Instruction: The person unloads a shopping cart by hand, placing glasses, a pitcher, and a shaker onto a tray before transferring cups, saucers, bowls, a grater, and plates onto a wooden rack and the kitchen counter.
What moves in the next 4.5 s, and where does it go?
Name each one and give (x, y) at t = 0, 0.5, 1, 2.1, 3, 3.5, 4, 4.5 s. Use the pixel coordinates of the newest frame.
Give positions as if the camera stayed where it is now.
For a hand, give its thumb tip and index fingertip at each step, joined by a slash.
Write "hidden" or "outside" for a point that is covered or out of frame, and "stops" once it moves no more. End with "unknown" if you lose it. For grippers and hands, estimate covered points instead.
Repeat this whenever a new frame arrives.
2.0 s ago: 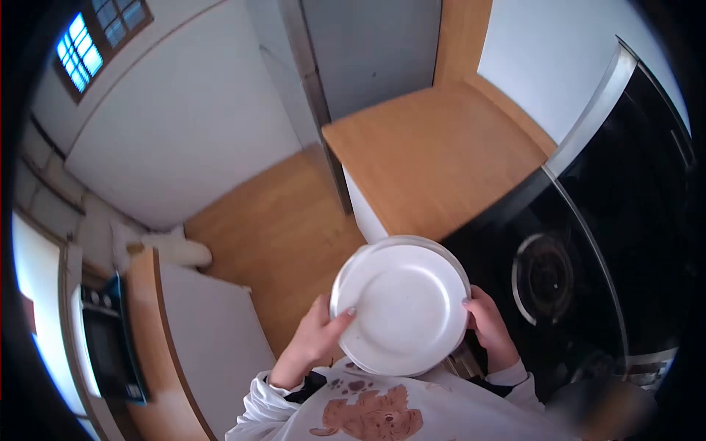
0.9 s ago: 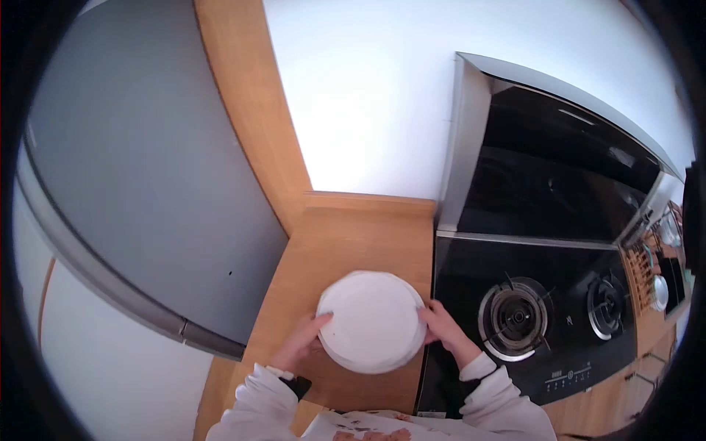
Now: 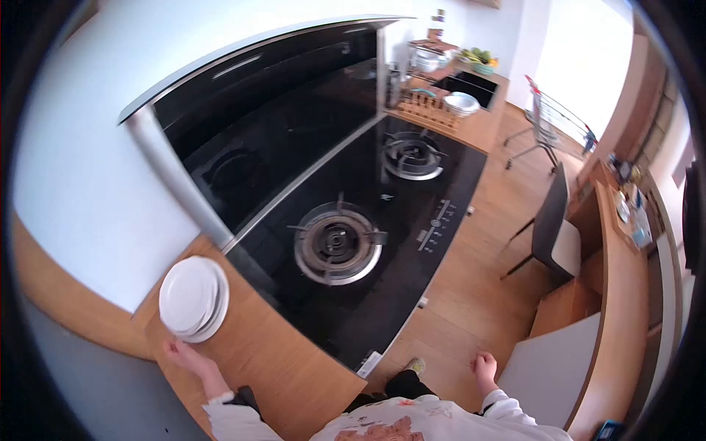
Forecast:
left hand: (172, 336)/(169, 334) (450, 268)/(447, 261) (534, 241)/(534, 235) (527, 133)/(525, 131) (522, 103)/(522, 102) (531, 105)/(530, 105) (547, 103)/(547, 103) (558, 101)/(558, 101)
right hand: (479, 354)/(476, 355) (506, 383)/(504, 384) (506, 379)/(503, 380) (563, 266)/(562, 267) (572, 205)/(571, 207) (563, 195)/(562, 199) (564, 160)/(563, 163) (576, 148)/(575, 150)

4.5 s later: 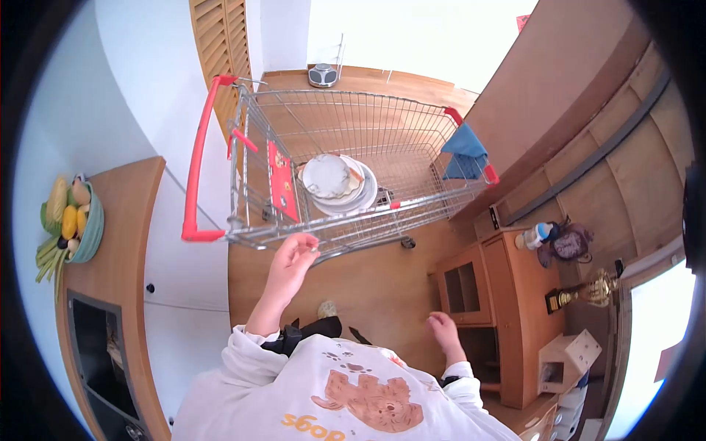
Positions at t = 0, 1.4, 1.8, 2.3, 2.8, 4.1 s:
plate stack with marble-patterned top: (333, 178) (327, 191) (329, 183) (333, 190) (335, 196) (350, 188)
left hand: (313, 249)/(315, 241) (310, 185)/(300, 193) (308, 176)/(305, 187) (316, 184)/(314, 194) (315, 186)/(317, 194) (301, 209)/(286, 213)
right hand: (430, 319)/(429, 315) (368, 167)/(367, 168) (353, 164)/(357, 164) (354, 170)/(357, 174) (359, 176)/(357, 185) (374, 132)/(366, 143)

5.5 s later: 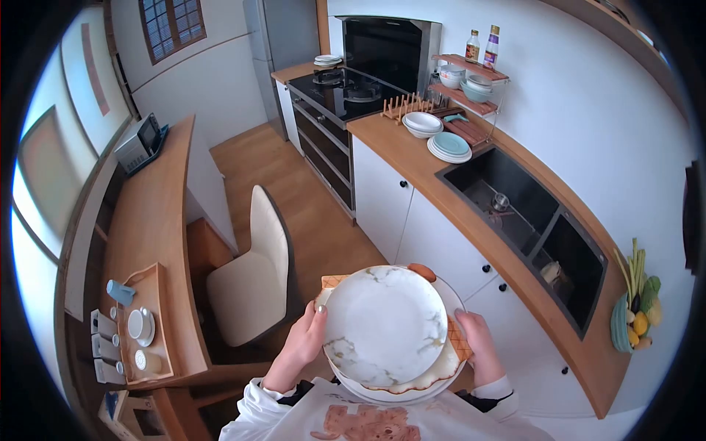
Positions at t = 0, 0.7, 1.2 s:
plate stack with marble-patterned top: (393, 332) (339, 171) (295, 144)
left hand: (321, 306)/(319, 302) (289, 162)/(292, 171) (259, 144)/(260, 156)
right hand: (458, 310)/(447, 317) (381, 151)/(377, 161) (323, 124)/(320, 133)

